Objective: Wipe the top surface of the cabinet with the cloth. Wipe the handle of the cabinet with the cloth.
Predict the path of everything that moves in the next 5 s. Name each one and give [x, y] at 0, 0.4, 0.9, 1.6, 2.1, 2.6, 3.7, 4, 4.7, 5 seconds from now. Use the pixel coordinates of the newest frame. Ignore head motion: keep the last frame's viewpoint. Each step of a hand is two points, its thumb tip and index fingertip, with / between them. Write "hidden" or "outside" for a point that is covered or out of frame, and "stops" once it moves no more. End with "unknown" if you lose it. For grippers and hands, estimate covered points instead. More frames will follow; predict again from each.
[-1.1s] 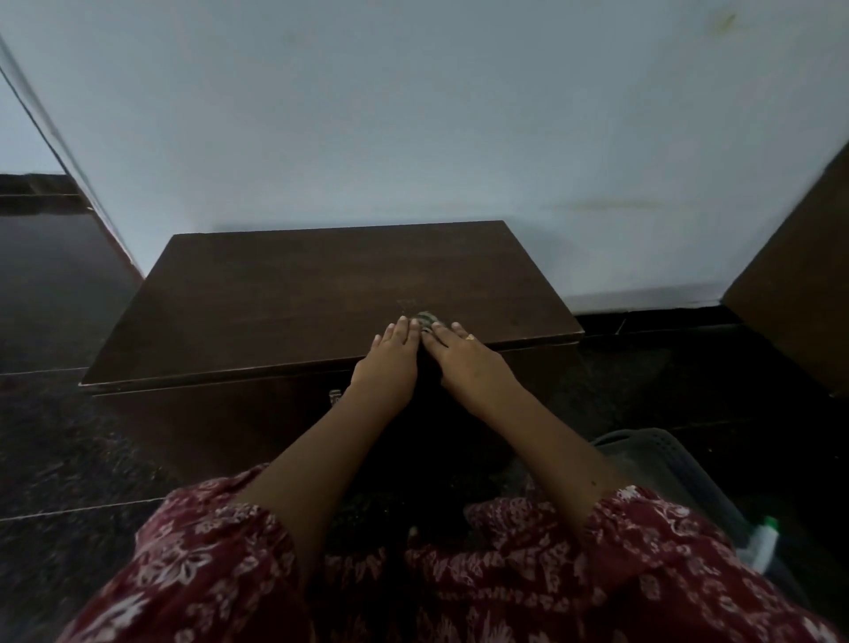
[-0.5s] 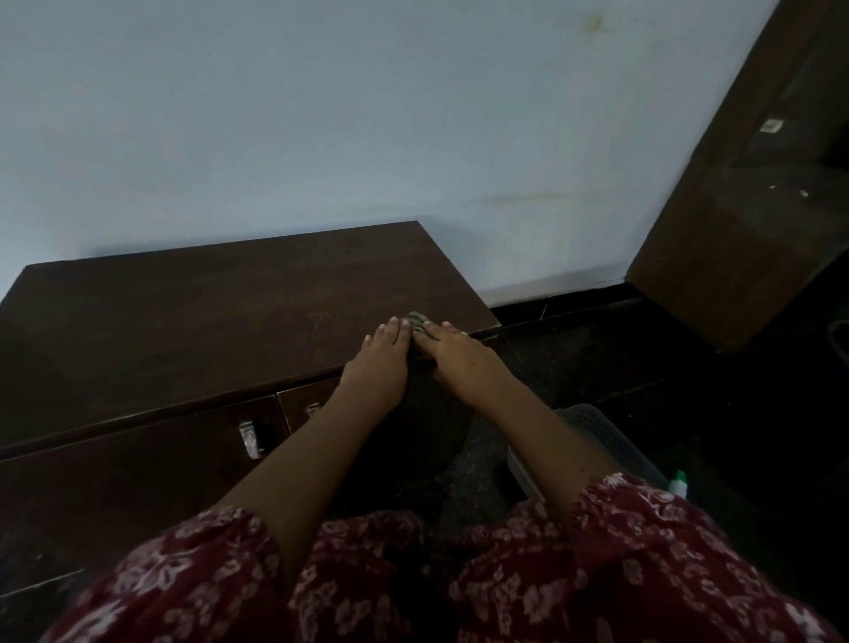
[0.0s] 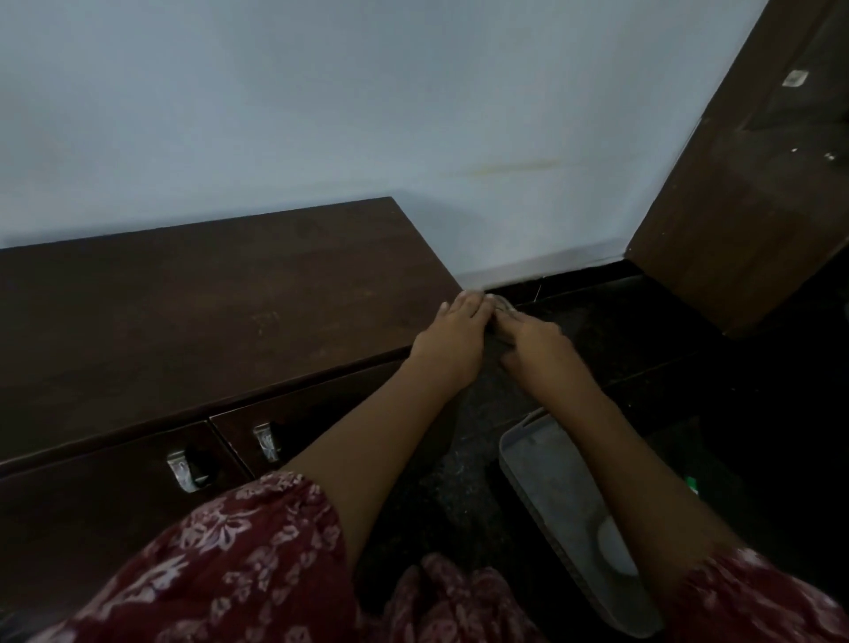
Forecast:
green checkered cloth: [500, 310] [480, 464] [330, 509] [282, 485] [285, 510] [277, 503] [284, 507] [279, 491] [286, 506] [245, 531]
left hand: [475, 338]/[491, 284] [452, 432]/[433, 385] [322, 486]/[302, 463] [248, 443]/[244, 442] [262, 465]/[253, 468] [259, 466]/[249, 468] [269, 466]/[260, 472] [258, 448]/[248, 454] [269, 468]/[259, 475] [227, 507]/[217, 509]
right hand: [504, 347]/[487, 299] [477, 453]/[468, 425] [319, 487]/[315, 470] [260, 435]/[267, 436] [273, 457]/[276, 457] [270, 461]/[275, 457] [278, 462]/[288, 458] [269, 440]/[280, 436] [281, 462]/[290, 453] [235, 500]/[246, 494]

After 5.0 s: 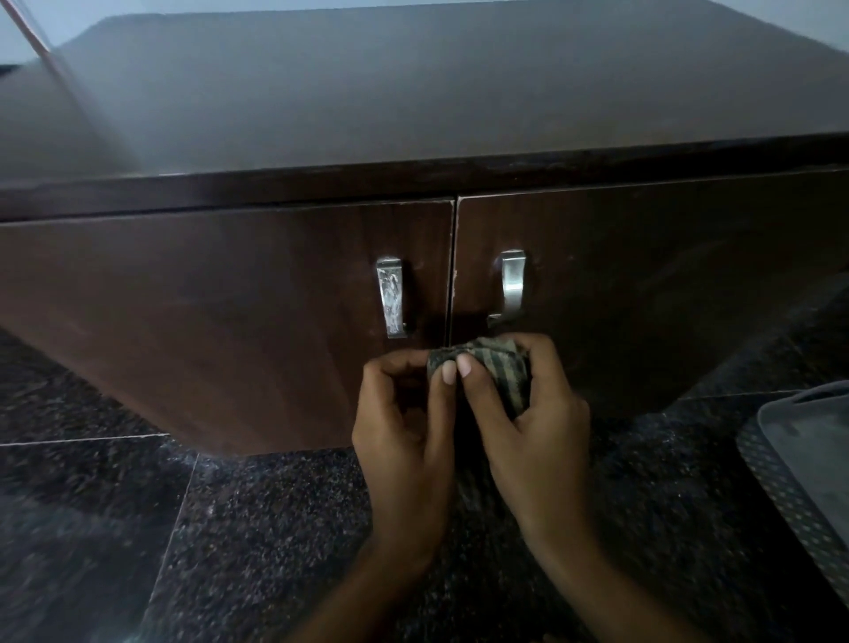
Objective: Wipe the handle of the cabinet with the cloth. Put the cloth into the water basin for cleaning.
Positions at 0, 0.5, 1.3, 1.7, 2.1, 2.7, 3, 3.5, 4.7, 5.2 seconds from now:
green checkered cloth: [474, 404] [409, 361] [396, 372] [400, 384] [402, 394] [400, 379] [405, 393] [482, 454] outside outside
left hand: [452, 359]/[444, 355] [378, 274]/[370, 277] [369, 303]/[362, 303] [373, 327]/[366, 328] [377, 330]/[370, 330] [372, 322]/[363, 320] [379, 337]/[373, 335] [452, 368]/[457, 375] outside outside
right hand: [459, 355]/[476, 351] [391, 265]/[413, 268] [382, 300]/[408, 298] [389, 327]/[409, 322] [387, 331]/[404, 324] [388, 320]/[411, 318] [393, 333]/[411, 330] [489, 388]/[474, 372] outside outside

